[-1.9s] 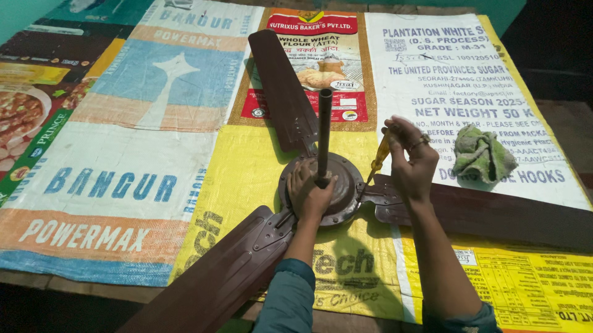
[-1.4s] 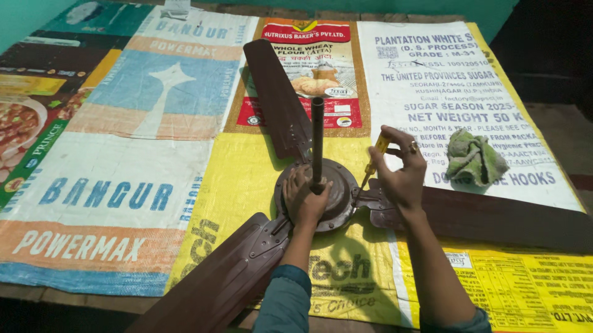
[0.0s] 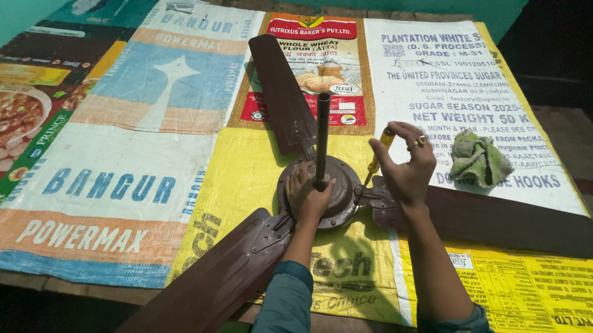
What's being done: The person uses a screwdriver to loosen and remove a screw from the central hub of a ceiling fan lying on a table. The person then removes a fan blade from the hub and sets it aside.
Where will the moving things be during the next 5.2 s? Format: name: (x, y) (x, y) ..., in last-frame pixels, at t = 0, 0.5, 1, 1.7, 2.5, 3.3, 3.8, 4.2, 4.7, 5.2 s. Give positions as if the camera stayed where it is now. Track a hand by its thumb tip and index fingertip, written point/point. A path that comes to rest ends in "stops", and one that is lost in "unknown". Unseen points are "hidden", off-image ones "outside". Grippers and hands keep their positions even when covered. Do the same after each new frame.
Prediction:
right hand: (377, 141)/(391, 129) (372, 145)/(386, 131) (381, 140)/(389, 126) (388, 141)/(391, 131) (373, 137)/(386, 130) (391, 136)/(398, 119) (377, 136)/(390, 132) (387, 135)/(397, 129) (382, 140)/(392, 127) (372, 148)/(391, 124)

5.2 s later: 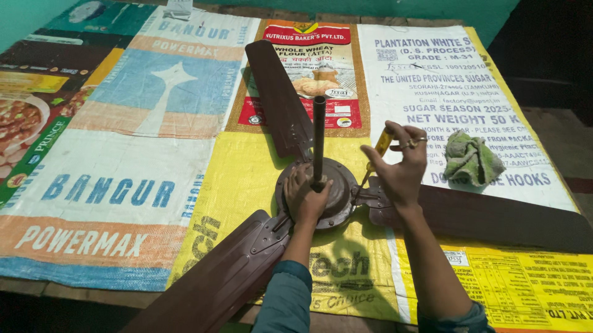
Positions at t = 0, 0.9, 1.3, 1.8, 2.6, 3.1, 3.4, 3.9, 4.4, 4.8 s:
right hand: (368, 149)/(387, 126) (374, 148)/(386, 129) (378, 143)/(381, 130) (366, 146)/(382, 130) (380, 142)/(383, 125) (371, 142)/(381, 127) (382, 139)/(385, 123) (375, 139)/(381, 126) stops

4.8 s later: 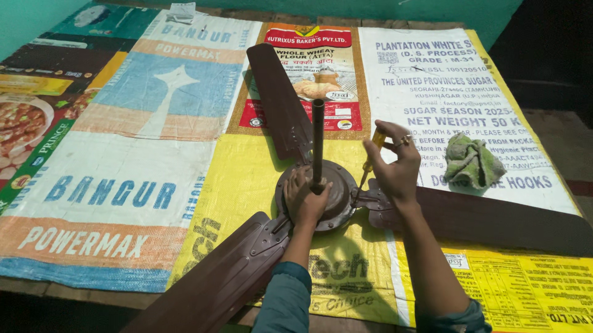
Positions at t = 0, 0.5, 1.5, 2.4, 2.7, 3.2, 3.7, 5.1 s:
yellow-handled screwdriver: (369, 165) (352, 173) (361, 202) (374, 168) (369, 167) (411, 179) (417, 139) (329, 151)
brown metal fan blade: (484, 221) (484, 221) (484, 221) (482, 217) (478, 213) (478, 215) (481, 209) (456, 233)
right hand: (371, 141)/(377, 124) (368, 151)/(370, 152) (357, 213)/(360, 206) (369, 172)/(370, 167) (367, 174)/(370, 171) (402, 185)/(407, 186) (406, 144)/(417, 145) (315, 145)/(323, 149)

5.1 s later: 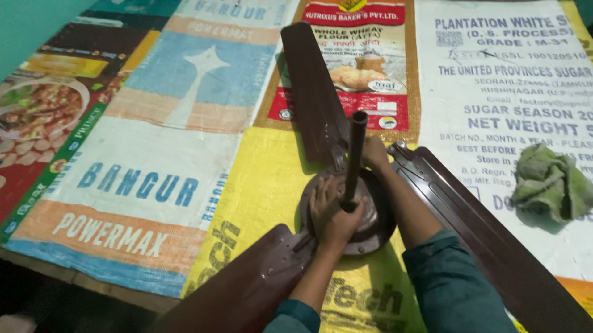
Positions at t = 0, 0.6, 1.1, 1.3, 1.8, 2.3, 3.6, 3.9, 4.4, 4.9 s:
yellow-handled screwdriver: (369, 153) (418, 174) (410, 157) (386, 165) (396, 167) (411, 192) (439, 150) (424, 174) (436, 186) (436, 187)
brown ceiling fan with downrod: (347, 211) (355, 215) (344, 211) (347, 211) (346, 212) (346, 215) (342, 231) (344, 234) stops
left hand: (364, 200)/(339, 181) (371, 214)/(354, 178) (385, 204)/(334, 176) (380, 199)/(336, 178) (367, 198)/(347, 182) (368, 203)/(355, 201) (368, 205)/(353, 205) (373, 215)/(352, 196) (360, 204)/(354, 197) (362, 205)/(353, 197)
right hand: (353, 145)/(361, 149) (400, 163)/(405, 173) (409, 167)/(410, 160) (380, 169)/(375, 155) (394, 168)/(390, 159) (412, 198)/(415, 196) (415, 148)/(414, 151) (414, 174)/(414, 159) (427, 182)/(446, 155) (426, 185)/(442, 156)

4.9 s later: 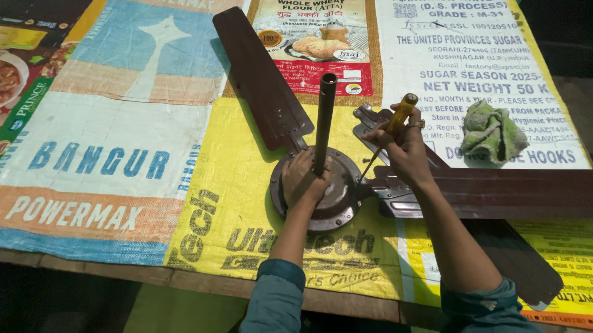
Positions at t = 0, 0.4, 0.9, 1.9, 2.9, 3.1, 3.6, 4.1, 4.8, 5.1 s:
yellow-handled screwdriver: (388, 134) (385, 136) (363, 140) (376, 142) (365, 140) (366, 142) (375, 145) stops
right hand: (381, 133)/(392, 107) (374, 133)/(382, 114) (355, 131)/(370, 97) (378, 113)/(390, 109) (368, 117)/(377, 100) (358, 120)/(372, 109) (380, 113)/(389, 105) (381, 110)/(388, 99) (366, 113)/(378, 103) (378, 111)/(383, 98)

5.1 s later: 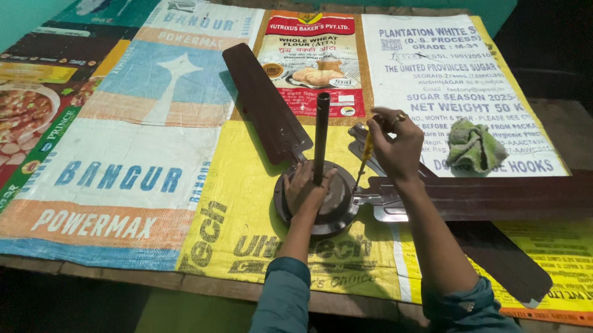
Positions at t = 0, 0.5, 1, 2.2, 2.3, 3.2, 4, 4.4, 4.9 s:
left hand: (335, 170)/(316, 163) (337, 176)/(296, 159) (335, 192)/(345, 168) (361, 132)/(356, 119) (360, 130)/(356, 116) (364, 129)/(359, 122) (361, 135)/(358, 125) (365, 139)/(360, 130) (369, 137)/(360, 132)
right hand: (370, 120)/(374, 109) (364, 129)/(369, 113) (368, 129)/(375, 109) (363, 115)/(363, 101) (359, 117)/(359, 105) (357, 117)/(360, 109) (358, 120)/(364, 111) (358, 120)/(368, 116) (361, 119)/(366, 101)

